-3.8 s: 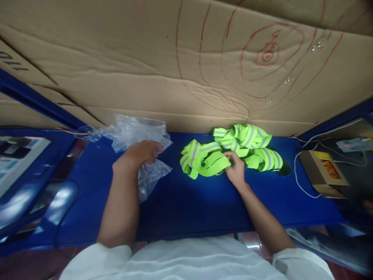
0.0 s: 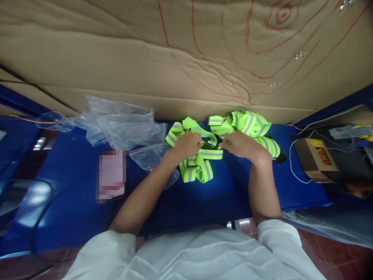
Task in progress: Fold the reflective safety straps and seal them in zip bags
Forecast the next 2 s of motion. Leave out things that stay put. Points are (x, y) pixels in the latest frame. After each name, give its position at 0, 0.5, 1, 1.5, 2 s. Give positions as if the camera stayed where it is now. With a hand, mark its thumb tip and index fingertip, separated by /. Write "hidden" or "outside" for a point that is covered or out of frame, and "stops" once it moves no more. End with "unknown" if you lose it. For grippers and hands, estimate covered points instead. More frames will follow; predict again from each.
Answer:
neon reflective safety strap with black buckle: (196, 152) (205, 146) (203, 134) (199, 141) (199, 141)
left hand: (198, 143)/(199, 146) (198, 132)/(201, 127) (204, 128)/(199, 116) (202, 131)/(199, 122) (205, 132)/(208, 126)
right hand: (220, 144)/(225, 149) (212, 131)/(219, 133) (212, 120)/(224, 121) (212, 121)/(219, 128) (209, 133)/(206, 125)

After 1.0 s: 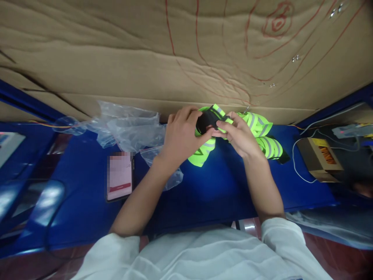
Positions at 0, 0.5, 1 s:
neon reflective safety strap with black buckle: (207, 134) (203, 141) (203, 141)
left hand: (208, 128)/(203, 117) (206, 131)/(203, 123) (209, 132)/(212, 127)
right hand: (215, 120)/(227, 121) (216, 122)/(222, 128) (213, 132)/(210, 125)

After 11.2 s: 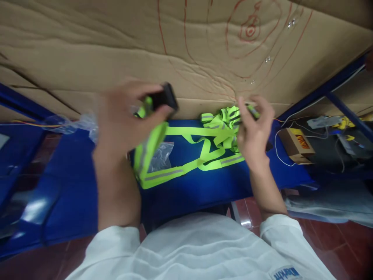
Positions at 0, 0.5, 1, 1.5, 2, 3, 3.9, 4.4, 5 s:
neon reflective safety strap with black buckle: (186, 148) (190, 145) (193, 145) (193, 139) (205, 132) (203, 131) (205, 137) (203, 137) (202, 137)
left hand: (177, 112)/(175, 97) (194, 116)/(197, 106) (199, 115)/(201, 107) (197, 117)/(196, 104) (217, 126)/(213, 103) (206, 108)/(205, 109) (219, 134)/(218, 125) (219, 139)/(218, 139) (214, 137)/(214, 132)
right hand: (245, 121)/(238, 96) (218, 114)/(209, 82) (202, 120)/(198, 90) (200, 137)/(201, 95) (216, 108)/(217, 112) (216, 103)/(210, 115) (212, 105)/(211, 108) (214, 107)/(214, 97) (205, 122)/(199, 107)

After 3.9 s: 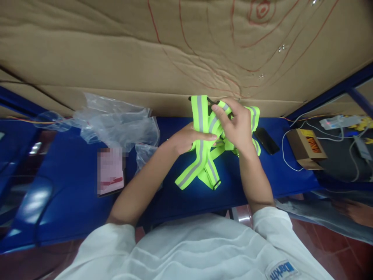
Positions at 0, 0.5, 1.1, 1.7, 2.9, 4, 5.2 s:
neon reflective safety strap with black buckle: (204, 142) (201, 142) (199, 141) (202, 132) (204, 134) (199, 145) (201, 141)
left hand: (220, 138)/(219, 127) (218, 145)/(218, 144) (214, 142)/(214, 135) (216, 140)/(220, 130) (208, 121)/(203, 99) (215, 139)/(213, 127) (216, 144)/(217, 137)
right hand: (212, 105)/(212, 108) (215, 108)/(215, 95) (203, 126)/(196, 107) (225, 110)/(216, 105) (217, 106)/(211, 103) (210, 123)/(199, 110) (214, 115)/(210, 110)

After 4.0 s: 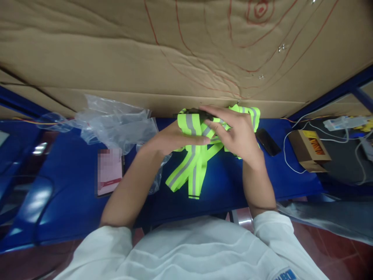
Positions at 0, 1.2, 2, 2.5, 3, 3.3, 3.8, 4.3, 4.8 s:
neon reflective safety strap with black buckle: (196, 146) (199, 143) (190, 140) (196, 138) (199, 135) (194, 138) (192, 141) (208, 137) (199, 134)
left hand: (213, 140)/(212, 128) (213, 146)/(215, 138) (211, 147)/(204, 151) (209, 145)/(213, 143) (211, 149)/(216, 148) (209, 147)/(211, 149) (209, 148)/(211, 147) (216, 159)/(219, 156) (208, 153)/(209, 153)
right hand: (207, 124)/(196, 111) (211, 116)/(207, 111) (192, 141)/(187, 109) (199, 126)/(198, 103) (214, 104)/(204, 122) (205, 110)/(200, 108) (189, 130)/(188, 112) (217, 106)/(211, 112) (204, 107)/(198, 114)

